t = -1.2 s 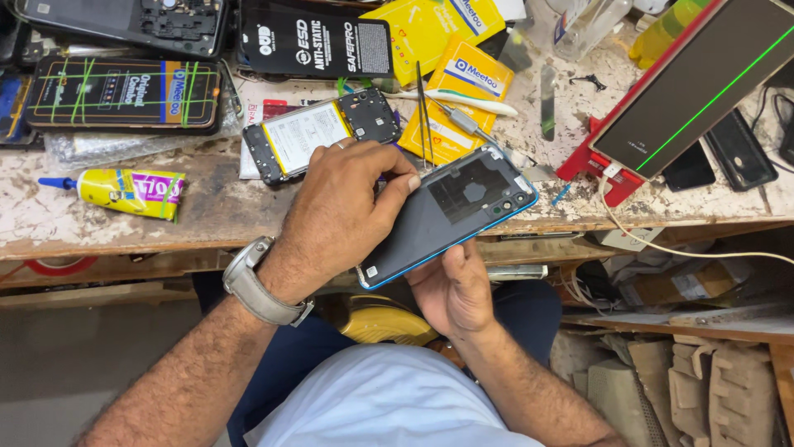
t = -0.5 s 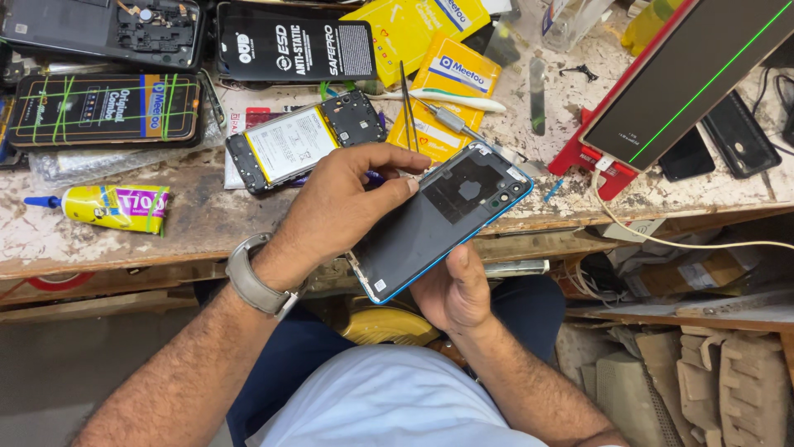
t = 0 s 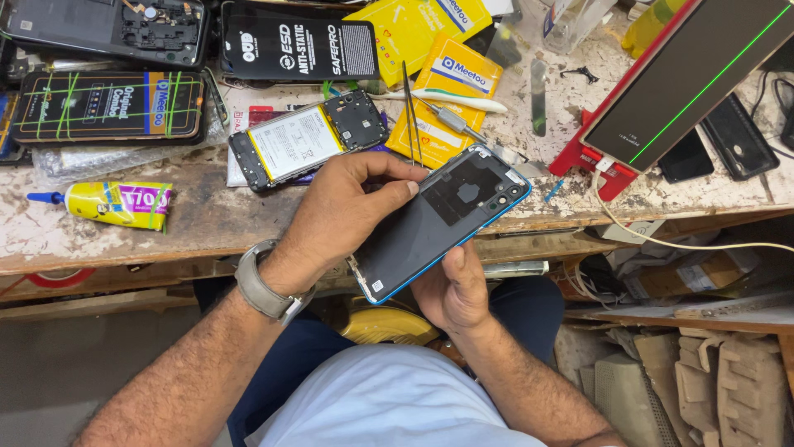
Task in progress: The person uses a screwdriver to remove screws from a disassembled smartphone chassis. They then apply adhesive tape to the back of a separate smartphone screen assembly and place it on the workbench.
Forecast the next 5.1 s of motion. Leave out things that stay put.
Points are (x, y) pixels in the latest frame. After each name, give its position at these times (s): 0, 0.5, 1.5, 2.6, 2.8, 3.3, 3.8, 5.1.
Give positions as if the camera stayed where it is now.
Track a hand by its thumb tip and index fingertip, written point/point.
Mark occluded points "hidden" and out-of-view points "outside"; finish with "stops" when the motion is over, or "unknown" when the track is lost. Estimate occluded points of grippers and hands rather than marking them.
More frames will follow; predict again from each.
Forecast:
blue phone back cover: (440, 222) (434, 225) (477, 219) (466, 215) (467, 215) (465, 212) (457, 213) (434, 197)
phone chassis with battery: (308, 138) (308, 138) (306, 127) (282, 152) (284, 161) (274, 159) (199, 158) (267, 190)
left hand: (412, 188)/(424, 179) (409, 189)/(425, 180) (313, 137)/(295, 96) (293, 178)/(271, 132) (294, 187)/(274, 141) (292, 192)/(261, 139) (154, 165)/(225, 127) (246, 202)/(300, 153)
right hand: (461, 252)/(428, 207) (456, 258)/(423, 211) (531, 241)/(448, 197) (520, 223)/(453, 181) (522, 225)/(455, 180) (522, 220)/(455, 185) (512, 218)/(449, 182) (479, 193)/(411, 167)

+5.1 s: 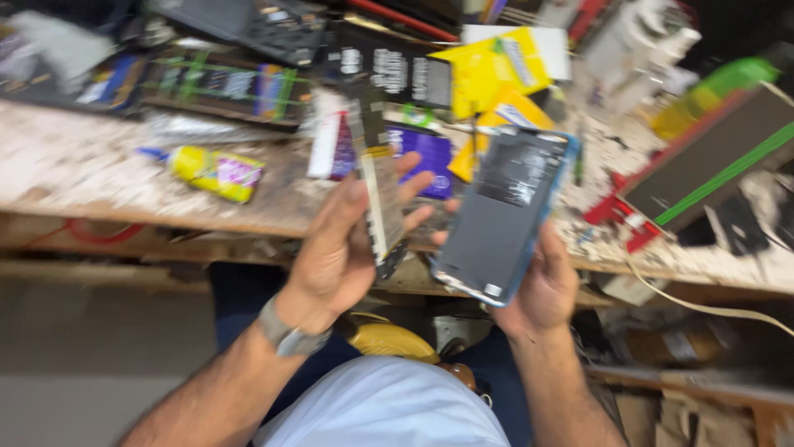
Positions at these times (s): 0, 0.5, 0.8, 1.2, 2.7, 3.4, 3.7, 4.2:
blue phone back cover: (506, 216) (486, 190) (453, 190) (431, 191) (465, 203) (457, 214) stops
phone chassis with battery: (377, 180) (421, 191) (424, 191) (419, 182) (399, 208) (431, 237) (437, 242) (443, 249)
left hand: (358, 187)/(395, 154) (421, 210)/(425, 163) (422, 207)/(420, 154) (421, 212)/(420, 148) (389, 235)/(413, 171) (437, 261)/(426, 197) (448, 278)/(430, 201) (454, 289)/(434, 205)
right hand: (555, 219)/(484, 186) (510, 212)/(496, 165) (455, 227)/(466, 165) (430, 233)/(446, 164) (510, 195)/(474, 180) (471, 188)/(465, 198) stops

